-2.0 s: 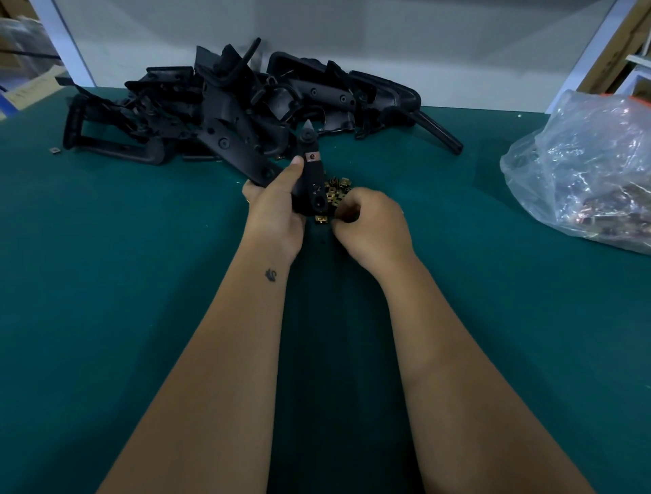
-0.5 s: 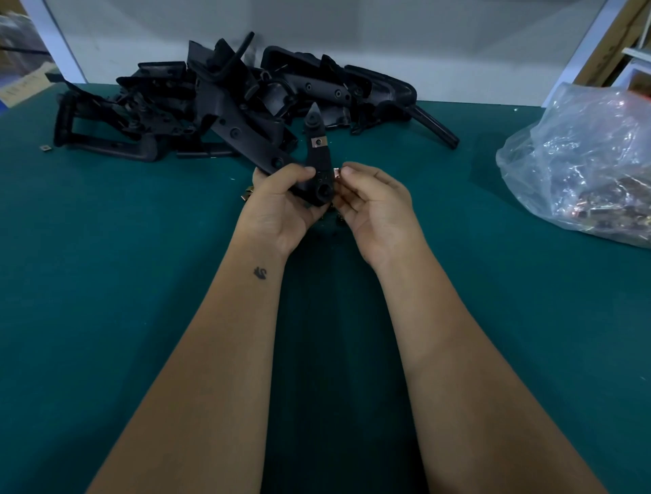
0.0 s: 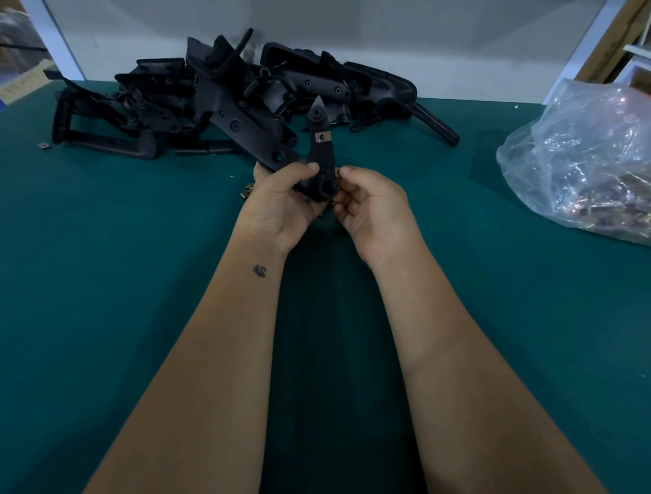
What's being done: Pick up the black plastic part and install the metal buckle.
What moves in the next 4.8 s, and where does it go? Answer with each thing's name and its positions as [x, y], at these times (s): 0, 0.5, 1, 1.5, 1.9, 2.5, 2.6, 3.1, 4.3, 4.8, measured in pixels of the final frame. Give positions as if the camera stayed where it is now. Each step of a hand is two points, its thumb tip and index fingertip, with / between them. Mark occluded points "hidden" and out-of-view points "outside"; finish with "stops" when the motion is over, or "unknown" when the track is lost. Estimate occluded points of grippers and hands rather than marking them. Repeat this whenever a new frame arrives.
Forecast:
black L-shaped plastic part: [279, 159] [277, 158] [281, 153] [270, 157] [271, 161] [269, 165] [269, 165] [271, 162] [268, 162] [268, 168]
small brass buckle clip: [338, 172] [338, 171] [337, 171] [327, 169] [331, 172] [325, 175] [322, 175] [315, 190] [310, 180] [316, 169]
left hand: [318, 169]/[296, 145] [317, 170]/[298, 145] [326, 169]/[295, 142] [317, 168]/[280, 149] [304, 168]/[285, 148] [303, 172]/[286, 156] [302, 172]/[278, 158] [292, 177]/[280, 155] [289, 174]/[277, 151] [298, 176]/[302, 164]
right hand: [339, 173]/[339, 172] [341, 171]/[339, 171] [340, 169]/[342, 175] [327, 180]/[323, 171] [310, 169]/[333, 175] [309, 172]/[337, 192] [306, 174]/[334, 191] [313, 188]/[306, 195] [312, 183]/[314, 187] [320, 173]/[313, 175]

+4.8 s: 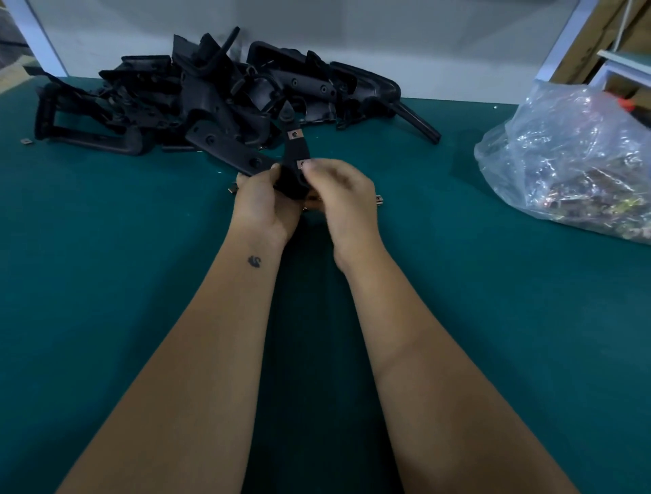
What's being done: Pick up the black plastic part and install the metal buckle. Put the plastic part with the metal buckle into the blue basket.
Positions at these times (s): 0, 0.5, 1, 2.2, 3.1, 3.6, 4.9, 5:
black L-shaped plastic part: [255, 163] [462, 203] outside hidden hidden hidden hidden hidden
black L-shaped plastic part: hidden hidden hidden hidden [204, 93] [204, 93] [224, 163] [196, 164]
small brass buckle clip: [302, 164] [626, 314] outside hidden hidden hidden hidden hidden
left hand: [285, 171]/[289, 159] [466, 195]/[462, 186] outside outside [237, 161]/[247, 149] [260, 155]/[239, 130] [246, 155]/[233, 126] [217, 153]/[191, 120]
right hand: [306, 167]/[300, 169] [542, 192]/[550, 202] outside outside [332, 174]/[323, 168] [313, 174]/[308, 167] [286, 161]/[281, 154] [303, 163]/[291, 160]

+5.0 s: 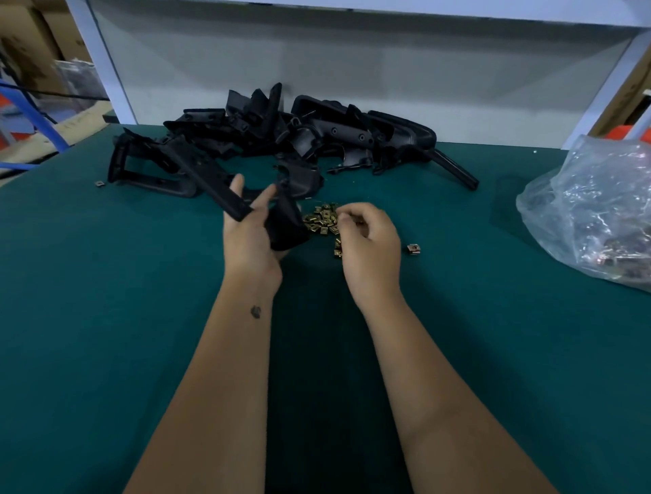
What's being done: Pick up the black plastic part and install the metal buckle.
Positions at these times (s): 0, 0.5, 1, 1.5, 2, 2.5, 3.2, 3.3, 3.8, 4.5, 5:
black L-shaped plastic part: [242, 209] [258, 212] [284, 210] [286, 209] [292, 210] [285, 210] [265, 211] [264, 211] [269, 211] [271, 211] [282, 204]
small brass buckle clip: hidden hidden [353, 215] [344, 210] [340, 212] [341, 211] [302, 191] [302, 190] [308, 190] [308, 187] [319, 179]
small brass buckle clip: hidden hidden hidden hidden hidden hidden hidden hidden hidden [360, 225] [343, 215]
left hand: [263, 203]/[243, 173] [283, 235]/[271, 194] [310, 225]/[312, 206] [317, 201]/[315, 206] [317, 205]/[318, 208] [318, 209]/[309, 203] [290, 221]/[289, 215] [289, 224]/[286, 215] [296, 225]/[292, 216] [296, 221]/[295, 216] [313, 218]/[321, 202]
right hand: [344, 214]/[332, 212] [335, 247]/[340, 245] [354, 209]/[356, 206] [345, 215]/[348, 204] [341, 213]/[344, 207] [341, 213]/[347, 207] [422, 224]/[415, 204] [434, 240]/[419, 232] [414, 232]/[425, 212] [366, 226]/[360, 212] [348, 219]/[347, 216]

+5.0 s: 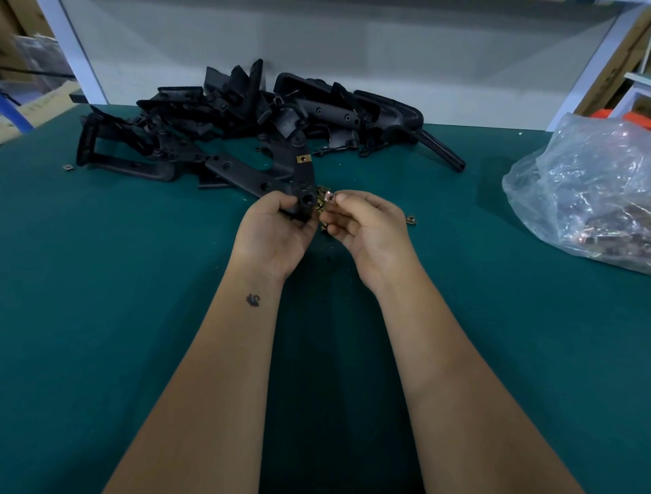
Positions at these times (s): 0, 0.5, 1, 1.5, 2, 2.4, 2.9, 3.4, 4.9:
black L-shaped plastic part: [265, 186] [279, 182] [279, 180] [278, 179] [275, 176] [279, 181] [277, 181] [286, 178] outside
small brass buckle clip: [303, 159] [323, 162] [323, 163] [325, 163] [329, 163] [324, 156] [324, 156] [331, 161] outside
left hand: [298, 200]/[305, 183] [311, 202]/[316, 178] [313, 206]/[302, 178] [319, 209]/[306, 177] [328, 214]/[306, 175] [328, 209]/[309, 172] [331, 208]/[315, 172] [319, 186]/[318, 179] outside
right hand: [334, 200]/[333, 197] [335, 198]/[335, 194] [336, 198]/[336, 194] [340, 197]/[338, 196] [319, 201]/[332, 191] [322, 191]/[334, 196] [325, 194]/[335, 204] [327, 191]/[325, 199] outside

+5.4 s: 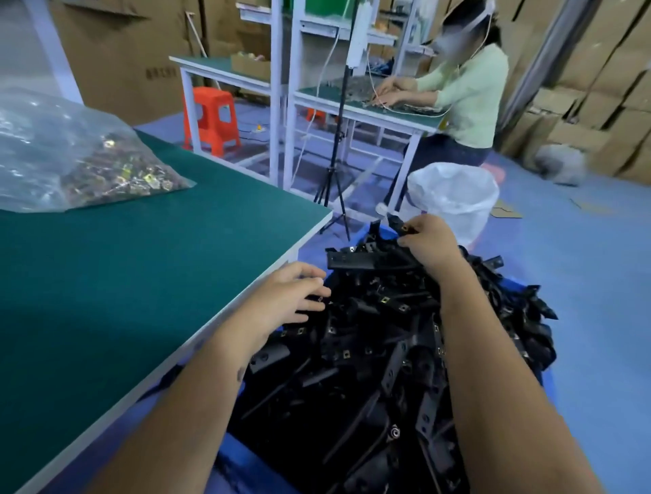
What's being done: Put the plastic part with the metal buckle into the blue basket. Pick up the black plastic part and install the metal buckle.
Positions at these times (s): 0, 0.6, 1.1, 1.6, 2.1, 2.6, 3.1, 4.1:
left hand: [319, 276]/[328, 276] [259, 252]/[274, 251] [21, 242]/[29, 221] outside outside outside unknown
right hand: [402, 242]/[407, 242] [379, 261]/[384, 255] [85, 194]/[84, 166] outside outside outside outside outside

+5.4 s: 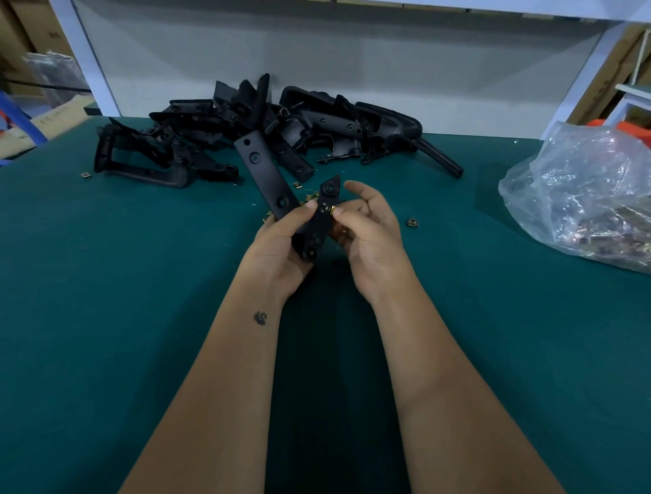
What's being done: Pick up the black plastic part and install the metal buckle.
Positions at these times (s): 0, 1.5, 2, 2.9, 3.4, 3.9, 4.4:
black L-shaped plastic part: [284, 203] [248, 208] [249, 208] [262, 204] [287, 193] [282, 189] [331, 218]
small brass buckle clip: [331, 210] [286, 188] [289, 188] [301, 185] [332, 188] [325, 168] [384, 197]
small brass buckle clip: hidden [332, 237] [324, 241] [316, 215] [321, 207] [325, 199] [389, 232]
left hand: [318, 207]/[320, 203] [278, 196]/[278, 200] [280, 197]/[280, 200] [294, 210]/[298, 199] [314, 207]/[308, 192] [310, 194]/[314, 189] [340, 216]/[333, 208]
right hand: [331, 213]/[339, 186] [334, 234]/[337, 221] [323, 237]/[325, 229] [315, 221]/[318, 205] [321, 215]/[329, 190] [331, 193]/[328, 191] [375, 230]/[403, 204]

